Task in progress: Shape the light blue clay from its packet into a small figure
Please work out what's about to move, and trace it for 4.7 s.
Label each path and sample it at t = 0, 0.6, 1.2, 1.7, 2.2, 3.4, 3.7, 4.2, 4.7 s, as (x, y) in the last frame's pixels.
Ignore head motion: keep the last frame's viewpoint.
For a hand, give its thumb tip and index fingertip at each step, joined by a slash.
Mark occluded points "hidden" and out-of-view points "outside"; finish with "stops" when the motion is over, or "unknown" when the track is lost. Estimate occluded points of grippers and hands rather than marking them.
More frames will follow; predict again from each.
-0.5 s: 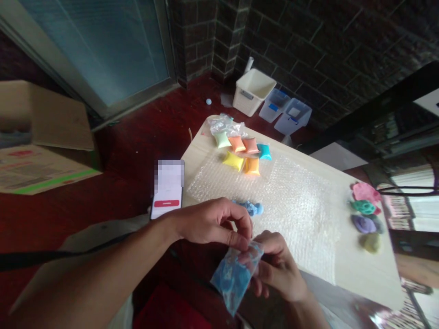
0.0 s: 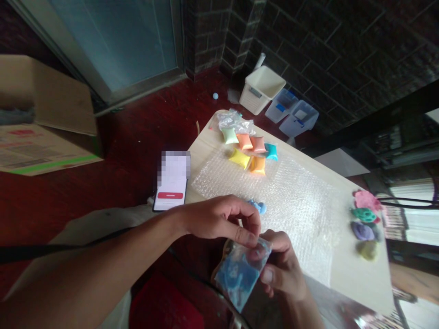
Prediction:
clear plastic packet with light blue clay: (242, 271) (246, 289) (251, 288) (253, 269) (252, 267) (236, 260) (237, 260) (238, 255) (237, 247)
left hand: (265, 249)/(253, 244) (261, 276)/(251, 262) (261, 310)/(256, 290) (260, 305)/(256, 274) (261, 297)/(250, 278) (267, 230)/(266, 227) (267, 228)/(266, 224) (263, 223)/(262, 217) (264, 216)/(259, 212)
right hand: (262, 280)/(252, 269) (258, 288)/(261, 285) (253, 278)/(253, 280) (252, 262)/(251, 268) (246, 257)/(252, 267) (260, 261)/(242, 254) (248, 266)/(240, 252) (248, 257)/(237, 254) (259, 246)/(229, 231)

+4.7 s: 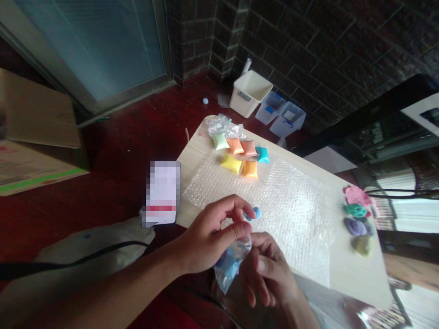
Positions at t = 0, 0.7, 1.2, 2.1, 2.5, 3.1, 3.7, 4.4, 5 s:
clear plastic packet with light blue clay: (232, 260) (228, 297) (242, 259) (249, 243) (245, 230) (244, 234) (238, 257) (244, 265) (247, 252)
left hand: (257, 225)/(253, 220) (261, 253)/(256, 244) (266, 233)/(264, 225) (269, 209)/(263, 211) (270, 215)/(262, 214) (267, 220)/(263, 220) (259, 235)/(251, 230) (259, 274)/(245, 265) (252, 262)/(242, 244)
right hand: (254, 257)/(224, 242) (236, 288)/(236, 302) (260, 246)/(257, 283) (256, 242)/(244, 236) (262, 264)/(245, 242) (263, 252)/(255, 266) (256, 228)/(249, 249) (237, 214)/(230, 243) (242, 204)/(237, 234)

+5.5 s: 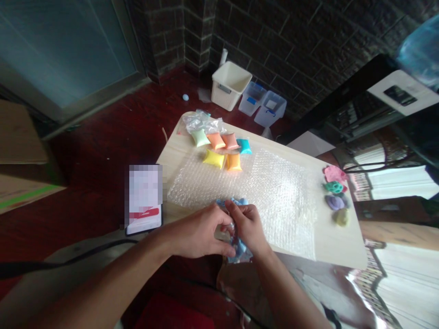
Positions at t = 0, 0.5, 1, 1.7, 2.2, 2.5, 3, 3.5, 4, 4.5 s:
clear plastic packet with light blue clay: (237, 245) (226, 237) (218, 236) (227, 214) (237, 203) (236, 206) (230, 197) (226, 202) (224, 208) (227, 205)
left hand: (236, 256)/(235, 246) (238, 222)/(234, 223) (242, 214)/(234, 220) (230, 201)/(232, 199) (221, 202)/(228, 206) (220, 202)/(226, 208) (215, 188)/(214, 191) (219, 188)/(207, 200) (218, 189)/(212, 198) (221, 187)/(222, 193)
right hand: (225, 199)/(224, 230) (231, 204)/(232, 221) (222, 234)/(220, 239) (221, 224)/(220, 217) (230, 217)/(232, 203) (225, 221)/(230, 217) (234, 211)/(240, 201) (225, 222)/(227, 199) (224, 222)/(221, 203) (226, 222)/(226, 194)

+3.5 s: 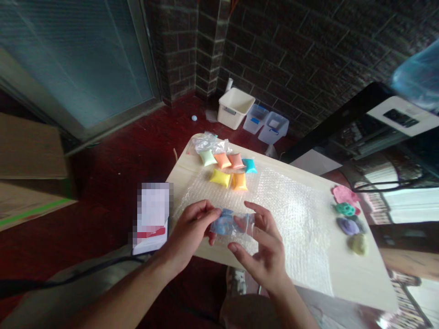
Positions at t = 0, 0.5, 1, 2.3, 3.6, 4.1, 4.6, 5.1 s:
left hand: (225, 209)/(213, 222) (224, 211)/(219, 220) (228, 209)/(228, 215) (223, 209)/(224, 214) (226, 211)/(225, 219) (227, 212)/(225, 222) (222, 207)/(226, 208) (227, 213)/(232, 217)
right hand: (232, 246)/(234, 222) (230, 245)/(228, 226) (233, 246)/(233, 217) (237, 233)/(233, 222) (238, 238)/(232, 223) (237, 236)/(229, 222) (230, 240)/(228, 215) (233, 240)/(226, 223)

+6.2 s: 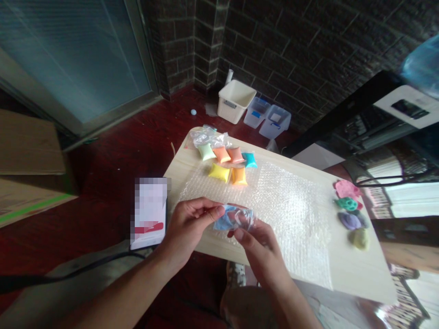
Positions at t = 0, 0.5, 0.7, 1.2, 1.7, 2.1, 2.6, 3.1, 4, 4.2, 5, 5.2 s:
left hand: (228, 209)/(228, 209) (232, 212)/(229, 217) (231, 212)/(229, 215) (224, 207)/(222, 211) (230, 212)/(224, 222) (234, 215)/(230, 218) (235, 216)/(218, 212) (237, 223)/(227, 210) (236, 227)/(234, 210) (230, 223)/(229, 207) (237, 221)/(236, 231) (233, 213)/(228, 231)
right hand: (235, 230)/(232, 217) (238, 232)/(227, 223) (239, 229)/(228, 221) (251, 230)/(232, 216) (243, 227)/(236, 231) (239, 226)/(233, 238) (238, 227)/(234, 240) (231, 232)/(228, 229) (239, 229)/(232, 232) (247, 222)/(239, 226) (239, 227)/(233, 222) (243, 225)/(237, 224)

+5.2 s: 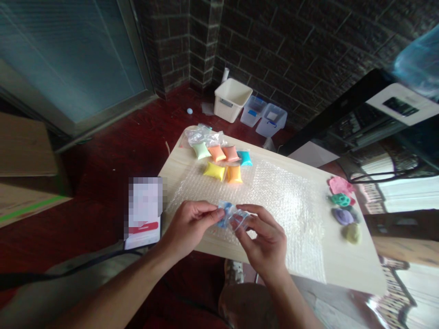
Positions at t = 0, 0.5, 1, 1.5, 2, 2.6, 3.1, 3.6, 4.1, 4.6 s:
clear plastic packet with light blue clay: (233, 217) (206, 188) (205, 183) (214, 190) (240, 212) (249, 216) (247, 225) (246, 224) (242, 226) (238, 219)
left hand: (227, 211)/(221, 229) (201, 185)/(198, 189) (198, 181)/(193, 186) (208, 185)/(204, 188) (233, 203)/(229, 216) (237, 213)/(228, 231) (237, 213)/(237, 212) (237, 218)/(232, 221) (236, 215)/(231, 219) (229, 203)/(224, 203)
right hand: (236, 223)/(231, 221) (257, 209)/(253, 203) (239, 221)/(236, 221) (241, 223)/(234, 208) (252, 227)/(252, 223) (256, 220)/(249, 229) (246, 227)/(239, 227) (246, 227)/(241, 224) (245, 226)/(238, 231) (263, 218)/(255, 221)

